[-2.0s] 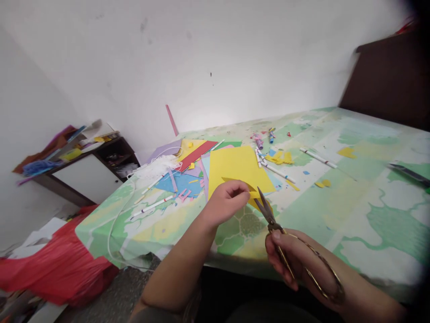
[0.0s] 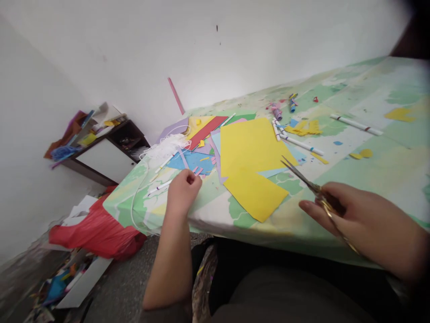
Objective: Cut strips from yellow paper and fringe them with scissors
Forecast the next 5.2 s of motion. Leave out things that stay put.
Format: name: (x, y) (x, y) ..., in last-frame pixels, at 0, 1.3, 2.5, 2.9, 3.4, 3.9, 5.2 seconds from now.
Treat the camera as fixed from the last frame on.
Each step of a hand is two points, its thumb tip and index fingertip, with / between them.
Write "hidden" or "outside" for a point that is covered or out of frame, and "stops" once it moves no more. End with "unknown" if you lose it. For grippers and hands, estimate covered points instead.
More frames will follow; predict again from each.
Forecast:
gold-handled scissors: (318, 192) (337, 130) (348, 128) (346, 128) (348, 126) (358, 123) (315, 159)
smaller yellow paper sheet: (257, 195) (285, 123) (293, 165) (295, 171) (305, 175) (285, 168) (273, 139)
left hand: (199, 178)/(198, 182) (260, 130)/(258, 132) (295, 142)/(287, 153) (284, 127)/(298, 152) (320, 144)/(324, 155) (287, 148)/(281, 149) (261, 124)/(258, 131)
right hand: (298, 206)/(322, 219) (306, 149)/(317, 145) (317, 139)/(321, 143) (315, 140)/(319, 142) (316, 140)/(329, 140) (327, 132)/(334, 144) (299, 163)/(318, 171)

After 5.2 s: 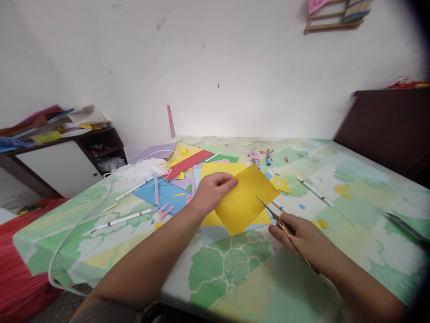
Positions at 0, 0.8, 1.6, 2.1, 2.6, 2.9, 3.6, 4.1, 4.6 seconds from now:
gold-handled scissors: (282, 224) (280, 228) (279, 227) (280, 228) (310, 200) (294, 206) (323, 209) (280, 238) (282, 236)
smaller yellow paper sheet: (246, 199) (244, 199) (244, 199) (244, 199) (229, 205) (247, 227) (266, 181) (250, 183) (265, 192)
left hand: (238, 181)/(235, 185) (239, 184)/(235, 187) (238, 184)/(235, 186) (237, 182)/(235, 185) (232, 191)/(232, 194) (249, 197)/(248, 198) (268, 202)/(269, 203) (248, 187)/(247, 194) (262, 197)/(256, 205)
right hand: (268, 226)/(284, 237) (266, 228)/(288, 239) (267, 233)/(288, 240) (266, 233)/(284, 241) (284, 205)/(284, 208) (270, 214)/(282, 214) (306, 202)/(302, 216) (269, 240)/(283, 264) (267, 233)/(281, 249)

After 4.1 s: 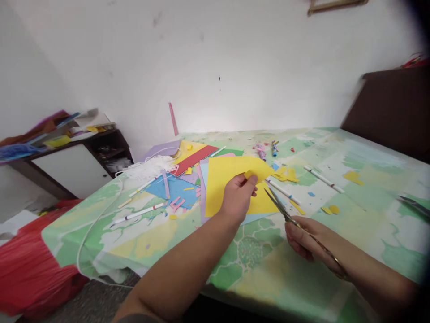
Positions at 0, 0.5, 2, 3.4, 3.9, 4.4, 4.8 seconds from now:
gold-handled scissors: (292, 223) (294, 221) (288, 221) (293, 215) (310, 197) (300, 204) (338, 190)
smaller yellow paper sheet: (259, 172) (272, 178) (272, 182) (269, 182) (267, 189) (282, 220) (288, 204)
left hand: (257, 176)/(257, 183) (272, 184)/(266, 193) (267, 184)/(264, 198) (271, 188)/(266, 205) (258, 187)/(260, 194) (280, 216)/(287, 219) (276, 216)/(280, 219)
right hand: (281, 225)/(296, 247) (279, 218)/(293, 234) (272, 227)/(292, 238) (281, 216)/(286, 230) (303, 187)/(295, 206) (282, 205)/(280, 214) (313, 191)/(317, 190)

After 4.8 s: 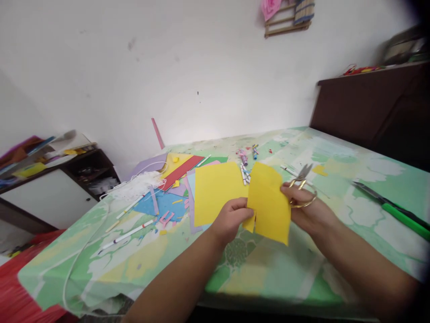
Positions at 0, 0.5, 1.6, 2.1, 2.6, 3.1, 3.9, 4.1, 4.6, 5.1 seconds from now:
gold-handled scissors: (298, 186) (325, 164) hidden (264, 189) (271, 188) (269, 193) (264, 208) stops
smaller yellow paper sheet: (269, 203) (285, 194) (329, 198) stops
yellow paper strip: (249, 223) (267, 211) (238, 194) (247, 194) (252, 198) (254, 202) (244, 196) (241, 195) (246, 199) (246, 198)
left hand: (253, 216)/(256, 218) (269, 197)/(272, 199) (240, 188)/(238, 189) (250, 191)/(246, 191) (251, 197)/(245, 196) (255, 201)/(254, 199) (246, 198)/(246, 195) (246, 194)/(246, 196) (250, 200)/(252, 203) (250, 200)/(252, 204)
right hand: (280, 189)/(284, 188) (295, 173)/(303, 170) unknown

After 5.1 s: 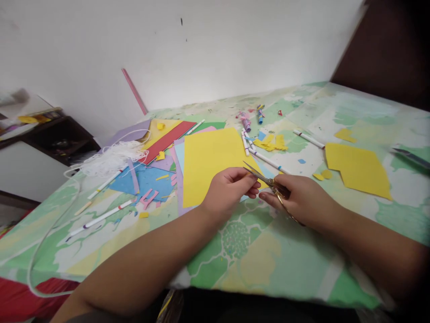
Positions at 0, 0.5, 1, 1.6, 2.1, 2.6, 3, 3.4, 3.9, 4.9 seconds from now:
left hand: (257, 176)/(259, 181) (259, 174)/(258, 180) (255, 170)/(256, 176) (256, 171)/(257, 178) (256, 171)/(256, 178) (256, 171)/(257, 176) (254, 169)/(255, 176) (254, 172)/(258, 179) (254, 171)/(257, 178) (253, 169)/(255, 177)

